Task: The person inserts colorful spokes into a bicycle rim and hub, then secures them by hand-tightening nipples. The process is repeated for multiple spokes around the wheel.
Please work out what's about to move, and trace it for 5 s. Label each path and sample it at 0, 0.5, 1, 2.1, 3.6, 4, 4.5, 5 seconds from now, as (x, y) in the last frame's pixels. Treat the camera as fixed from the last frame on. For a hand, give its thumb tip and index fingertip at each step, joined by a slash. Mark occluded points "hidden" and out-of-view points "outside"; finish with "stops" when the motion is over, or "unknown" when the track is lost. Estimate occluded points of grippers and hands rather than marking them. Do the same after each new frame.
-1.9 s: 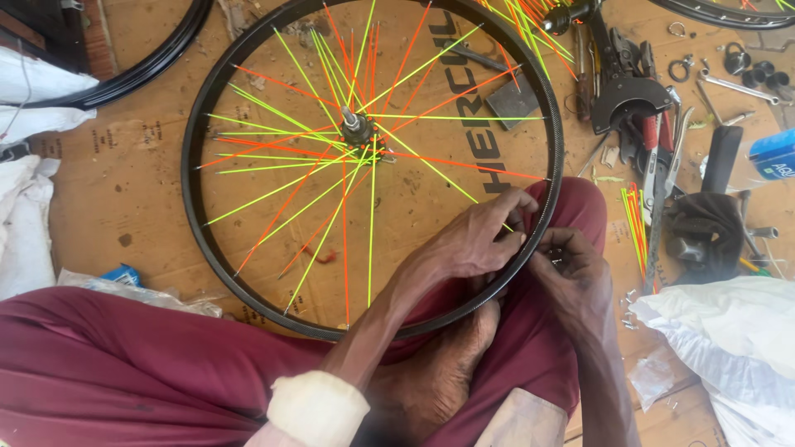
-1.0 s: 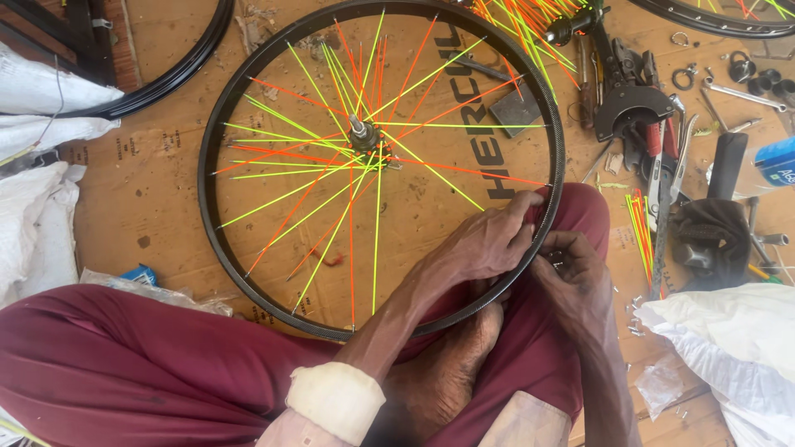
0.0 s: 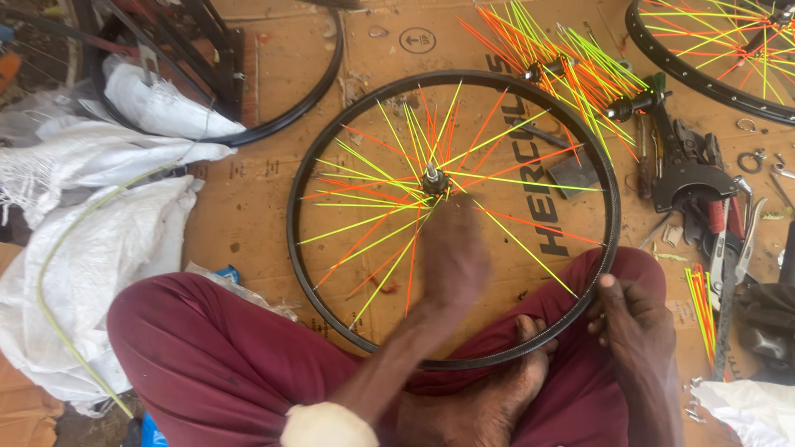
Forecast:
black bicycle wheel with neon spokes: (451, 214) (459, 210) (452, 214) (464, 202) (460, 198) (452, 194) stops
left hand: (476, 238)/(471, 198) (424, 186)/(424, 160) (449, 165)/(437, 160) (441, 218)/(439, 176) (553, 231)/(507, 230) (571, 277)/(578, 268) (588, 272)/(596, 262) (586, 269)/(593, 257)
right hand: (606, 278)/(592, 292) (544, 337)/(541, 364) (572, 314)/(562, 334) (579, 293)/(585, 317) (630, 269)/(620, 262) (646, 292)/(632, 279) (611, 297)/(622, 287) (607, 305)/(616, 296)

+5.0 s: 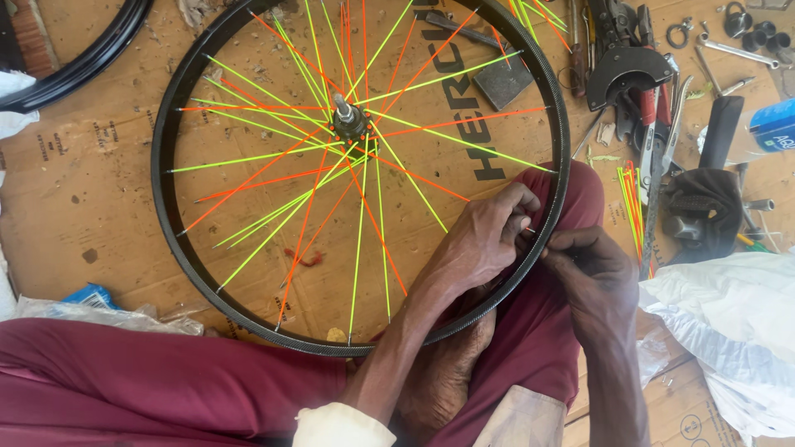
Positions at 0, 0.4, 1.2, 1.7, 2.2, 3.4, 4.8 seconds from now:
left hand: (523, 221)/(530, 207) (520, 230)/(534, 217) (532, 239)/(530, 208) (540, 221)/(536, 190) (532, 232)/(539, 192) (514, 243)/(525, 229) (531, 238)/(542, 190)
right hand: (548, 254)/(556, 244) (546, 256)/(556, 247) (541, 248)/(544, 235) (543, 248)/(544, 237) (550, 244)/(545, 236) (539, 271)/(547, 262) (541, 262)/(545, 253)

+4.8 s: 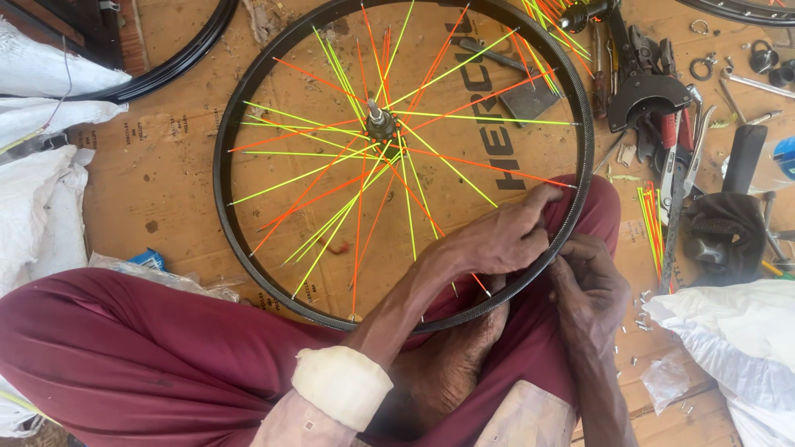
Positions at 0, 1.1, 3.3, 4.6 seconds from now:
black bicycle wheel with neon spokes: (399, 149) outside outside (349, 119)
right hand: (552, 257)/(556, 249) (586, 292)/(590, 286) (364, 110)/(350, 77) (328, 64)/(333, 75)

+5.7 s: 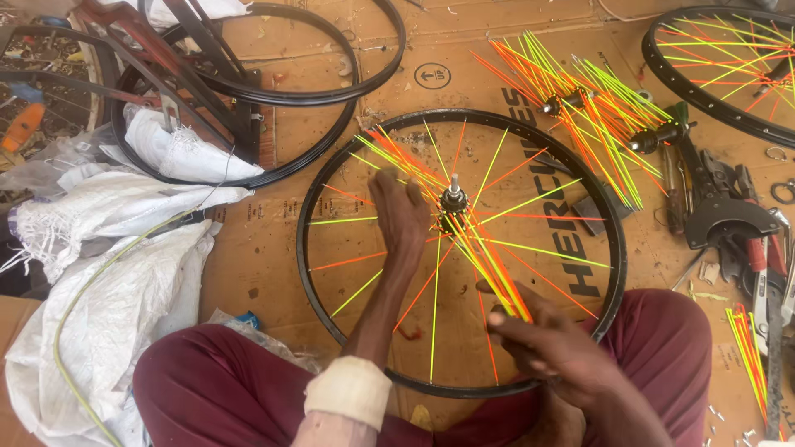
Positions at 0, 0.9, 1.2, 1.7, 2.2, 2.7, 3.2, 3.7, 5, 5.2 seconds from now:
left hand: (420, 184)/(396, 168) (459, 240)/(450, 239) (470, 237)/(446, 233) (443, 235)/(457, 237) (497, 242)/(511, 253) (558, 249)/(528, 257) (600, 275)/(588, 268) (617, 304)/(601, 305) (609, 308)/(609, 301) (606, 309)/(606, 302)
right hand: (494, 314)/(485, 296) (499, 303)/(493, 299) (496, 302)/(485, 303) (517, 296)/(502, 296) (558, 285)/(552, 263) (756, 376)/(746, 361) outside/(699, 446) outside/(685, 444) (641, 330)/(638, 316) (631, 325)/(631, 316)

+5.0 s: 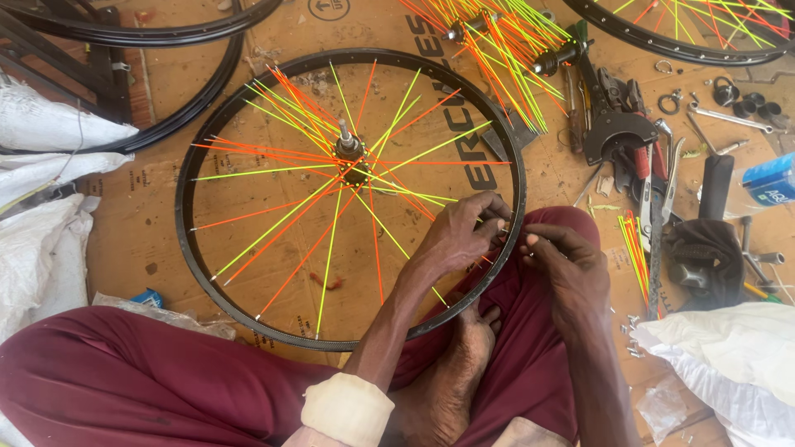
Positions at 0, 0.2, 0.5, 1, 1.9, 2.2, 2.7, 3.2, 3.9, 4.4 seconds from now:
handful of small silver spoke nipples: (528, 253) (526, 254) (543, 248) (545, 250) (550, 251) (550, 251) (565, 257) (544, 258) (537, 269) (532, 270)
left hand: (503, 224)/(504, 218) (501, 225)/(501, 219) (499, 225)/(503, 217) (490, 227)/(498, 216) (504, 225)/(502, 198) (505, 226)/(502, 198) (500, 262)/(493, 229) (497, 282)/(479, 253) (490, 241)/(498, 226) (487, 242)/(495, 228)
right hand: (532, 240)/(530, 228) (525, 238)/(525, 229) (518, 242)/(520, 238) (517, 243)/(520, 239) (559, 240)/(559, 230) (558, 238)/(558, 227) (578, 239)/(571, 228) (547, 247)/(547, 235) (511, 264)/(514, 258) (508, 265)/(510, 262)

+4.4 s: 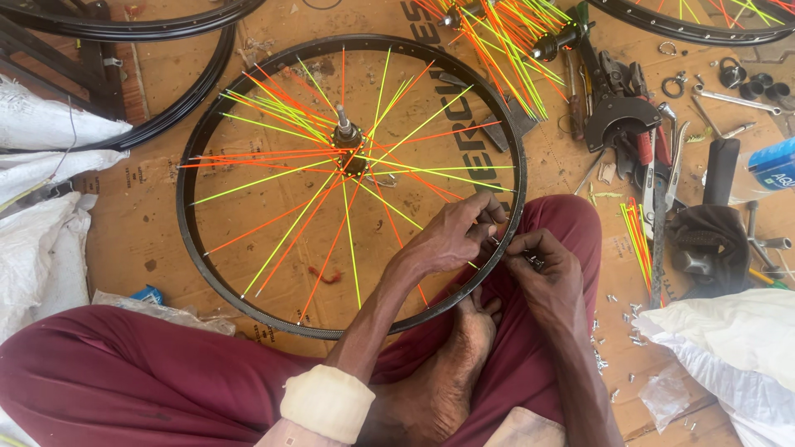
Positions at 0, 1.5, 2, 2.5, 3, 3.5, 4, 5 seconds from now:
handful of small silver spoke nipples: (534, 260) (544, 239) (546, 238) hidden hidden hidden hidden hidden
left hand: (488, 231)/(496, 218) (496, 230)/(497, 204) (497, 233)/(501, 201) (378, 163)/(357, 137) (334, 136)/(333, 132) (337, 187)/(331, 170) (372, 173)/(374, 186) (429, 210)/(380, 178)
right hand: (510, 255)/(511, 252) (519, 228)/(527, 220) (519, 226)/(526, 216) (521, 225)/(525, 216) (526, 218)/(527, 210) (525, 216)/(527, 211) (544, 244)/(537, 229) (533, 233)/(524, 233)

